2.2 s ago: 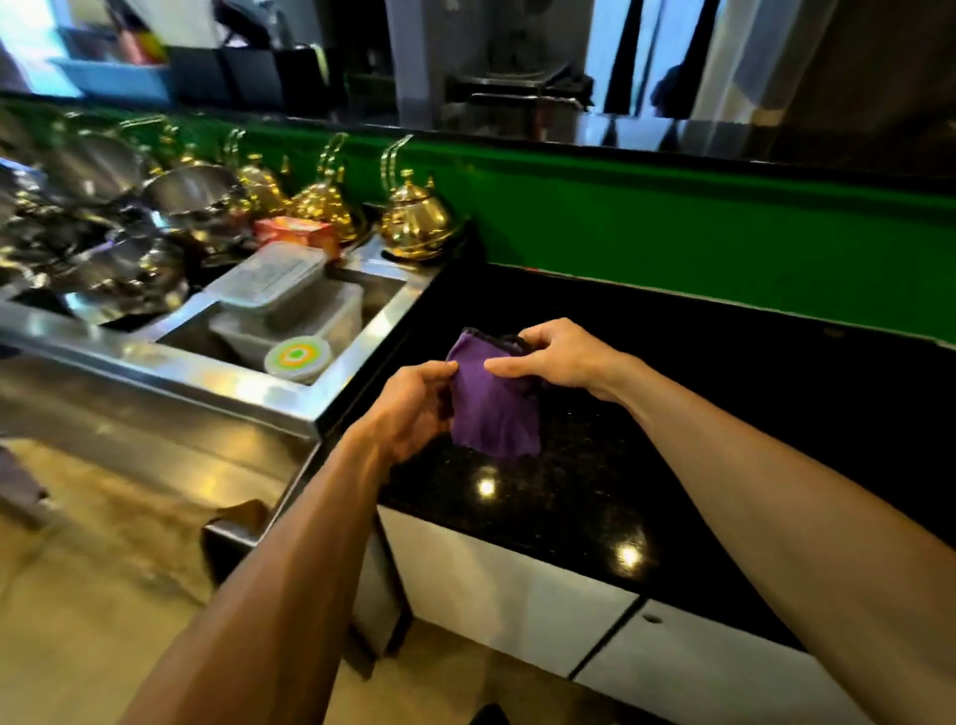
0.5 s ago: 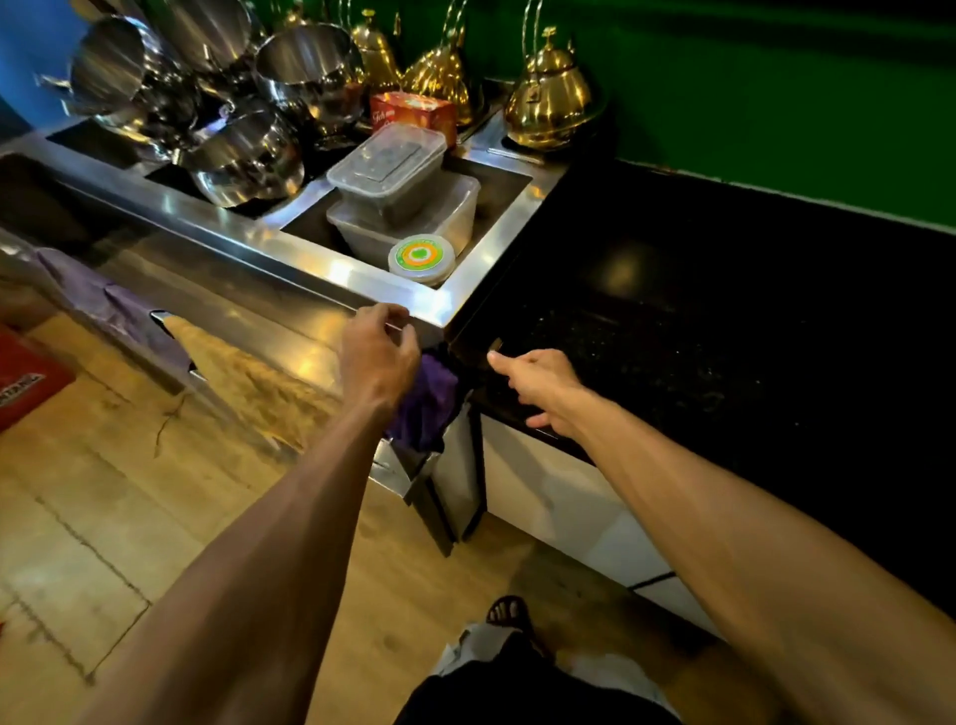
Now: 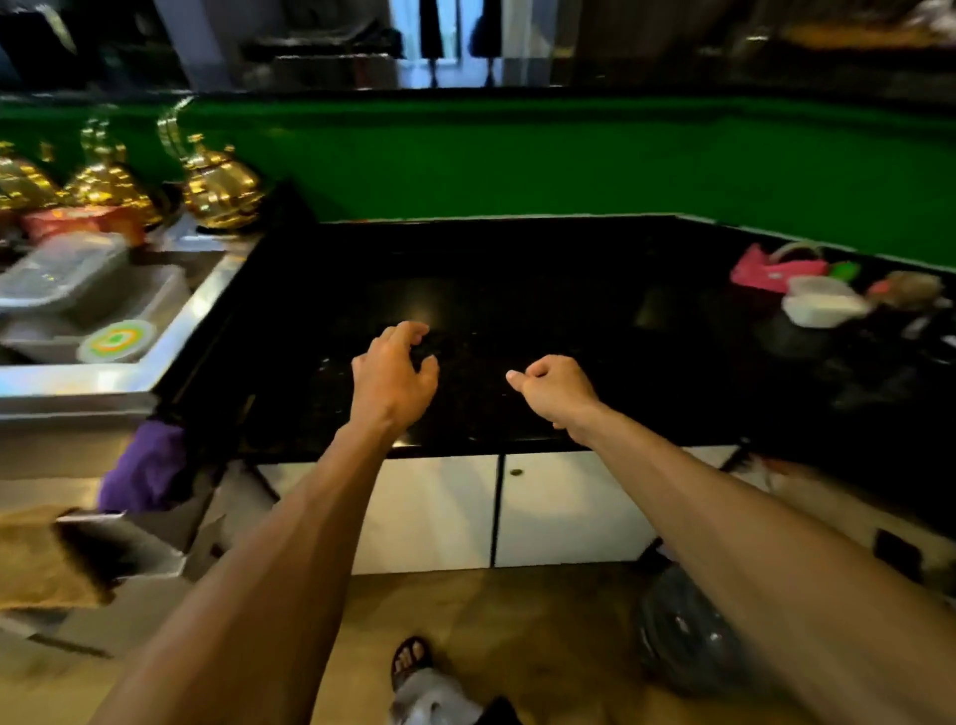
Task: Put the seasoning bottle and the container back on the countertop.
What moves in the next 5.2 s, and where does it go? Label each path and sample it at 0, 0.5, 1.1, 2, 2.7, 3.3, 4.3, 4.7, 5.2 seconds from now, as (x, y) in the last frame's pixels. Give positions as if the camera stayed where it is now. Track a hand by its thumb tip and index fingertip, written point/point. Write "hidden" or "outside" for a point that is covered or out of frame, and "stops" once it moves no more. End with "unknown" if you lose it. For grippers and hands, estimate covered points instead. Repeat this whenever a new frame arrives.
glass bottle of dark sauce: hidden (910, 306) (910, 306) (909, 291) (919, 227) (643, 86) (486, 39) (486, 38) (477, 30)
glass bottle of dark sauce with white label: hidden outside outside outside outside (733, 65) (532, 30) stops
left hand: (432, 355)/(420, 322) (728, 370)/(722, 329) (865, 315)/(857, 281) (940, 306)/(916, 261) outside/(928, 183) (672, 51)/(644, 29) (506, 1)/outside outside (586, 5)/outside
right hand: (512, 369)/(525, 384) (836, 397)/(876, 376) outside outside outside (721, 37)/(742, 22) (518, 4)/outside (517, 3)/outside (611, 14)/outside

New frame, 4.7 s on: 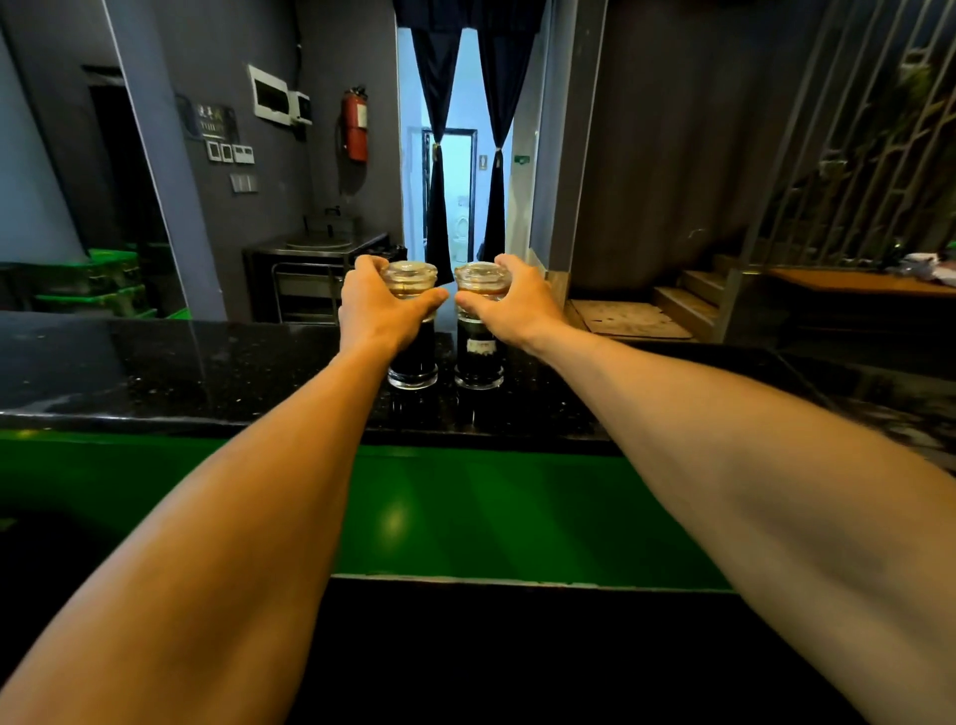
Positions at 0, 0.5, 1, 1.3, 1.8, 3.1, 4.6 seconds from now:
red-capped shaker: outside outside outside outside outside outside (557, 345)
clear-capped spice shaker: outside outside outside outside outside outside (600, 345)
left hand: (447, 291)/(384, 260) (570, 329)/(481, 259) outside outside outside outside (592, 351)/(569, 291)
right hand: (453, 296)/(495, 260) (621, 338)/(665, 292) outside outside outside outside (617, 326)/(630, 286)

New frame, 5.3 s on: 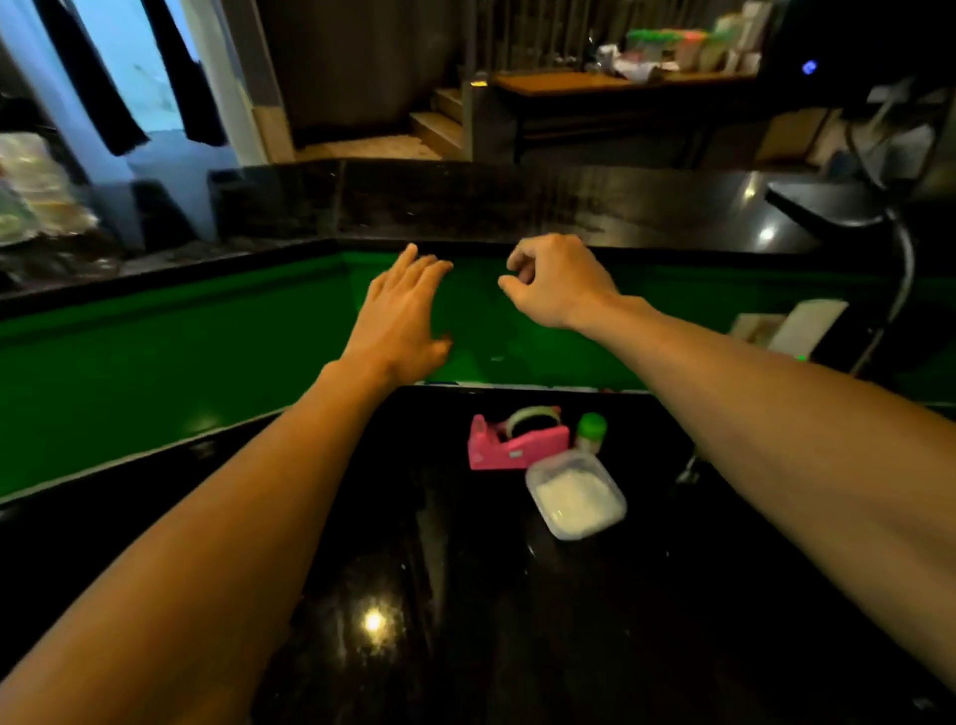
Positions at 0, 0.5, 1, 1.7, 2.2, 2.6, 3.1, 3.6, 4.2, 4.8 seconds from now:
green-capped shaker: (590, 433) (592, 434) (584, 429) (368, 231) (104, 168) (109, 184) stops
plastic container of white powder: (575, 495) (575, 495) (575, 495) (575, 495) (575, 495) (575, 495) (575, 495) (575, 495) (562, 483) (424, 424)
left hand: (449, 340)/(443, 263) (561, 412)/(551, 359) (553, 429)/(539, 383) (285, 324)/(249, 252) (83, 291)/(57, 267) (102, 311)/(57, 266) (236, 278)/(205, 256) (480, 378)/(454, 336) (539, 471)/(510, 431) (349, 398)/(316, 345)
right hand: (500, 279)/(508, 271) (603, 434)/(596, 398) (593, 435)/(586, 416) (322, 216)/(337, 168) (61, 144)/(78, 111) (71, 165)/(82, 140) (265, 224)/(280, 189) (541, 442)/(585, 392) (546, 535)/(587, 452) (431, 481)/(424, 370)

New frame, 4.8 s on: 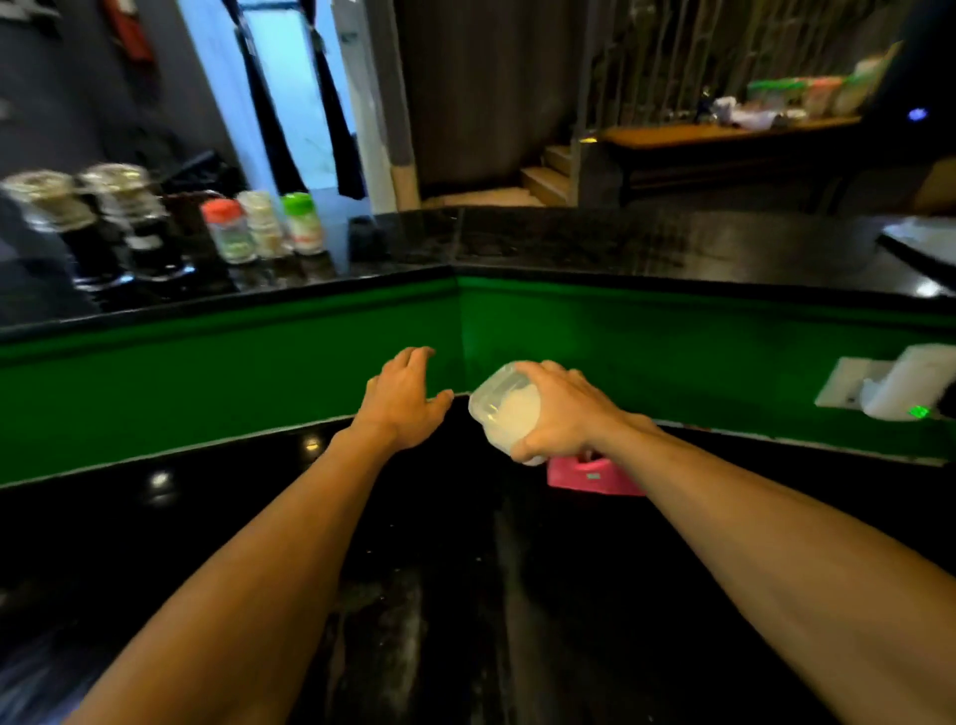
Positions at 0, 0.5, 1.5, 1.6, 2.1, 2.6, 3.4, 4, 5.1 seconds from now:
plastic container of white powder: (509, 413) (158, 315) outside outside outside stops
pink tape dispenser: (592, 475) (592, 475) (592, 475) (592, 475) (592, 475) (592, 475) (591, 475) (573, 423) (430, 221)
left hand: (451, 388)/(430, 345) (49, 375)/outside outside outside (206, 363)/(154, 288) (489, 387)/(473, 315) (569, 458)/(558, 406) (487, 366)/(498, 322) (407, 269)/(360, 224)
right hand: (510, 461)/(513, 373) (88, 347)/(109, 263) outside outside (202, 308)/(173, 267) (571, 376)/(568, 330) (618, 478)/(615, 427) (591, 428)/(597, 392) (421, 212)/(452, 204)

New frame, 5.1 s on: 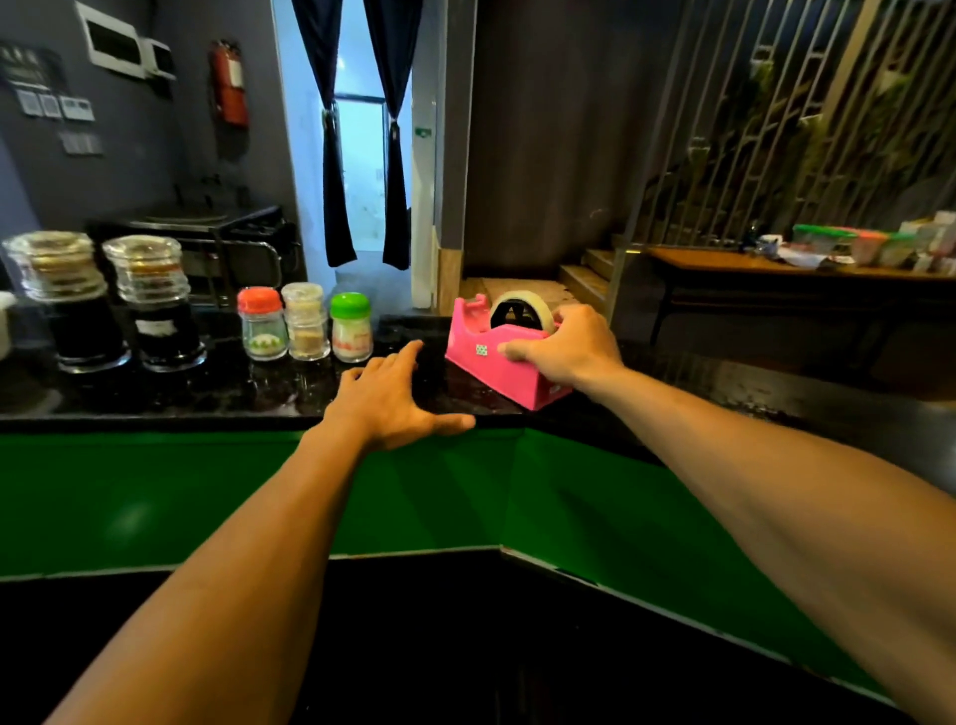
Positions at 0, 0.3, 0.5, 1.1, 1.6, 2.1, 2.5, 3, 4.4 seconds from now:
small metal jigger: outside outside outside outside outside outside outside (587, 468) (404, 329)
left hand: (471, 415)/(419, 339) (471, 394)/(417, 323) (470, 395)/(440, 332) (498, 392)/(480, 346) (789, 675)/(774, 565) outside outside/(832, 721) (476, 582)/(444, 486) (380, 418)/(362, 383)
right hand: (499, 344)/(537, 339) (524, 351)/(527, 322) (522, 338)/(534, 296) (599, 367)/(586, 341) outside outside outside (566, 471)/(563, 430) (452, 330)/(488, 279)

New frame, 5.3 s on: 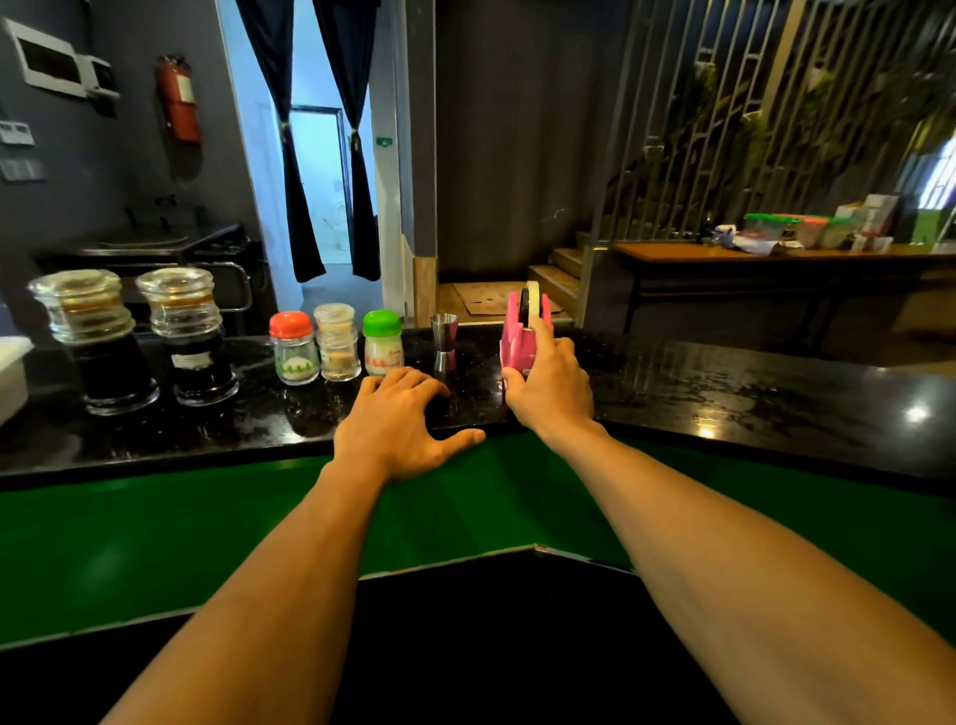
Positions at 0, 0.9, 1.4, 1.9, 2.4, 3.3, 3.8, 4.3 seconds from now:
green-capped shaker: (384, 342) (384, 342) (384, 342) (384, 342) (381, 337) (383, 338) (380, 362) (380, 362)
left hand: (480, 432)/(444, 390) (467, 413)/(438, 369) (437, 401)/(415, 378) (387, 395)/(372, 355) (345, 372)/(263, 329) (328, 365)/(295, 339) stops
right hand: (506, 369)/(539, 312) (452, 351)/(468, 305) (447, 359)/(458, 350) (392, 359)/(417, 333) (361, 362)/(393, 342) (361, 363)/(403, 309) (318, 330)/(344, 302) (329, 329)/(342, 299)

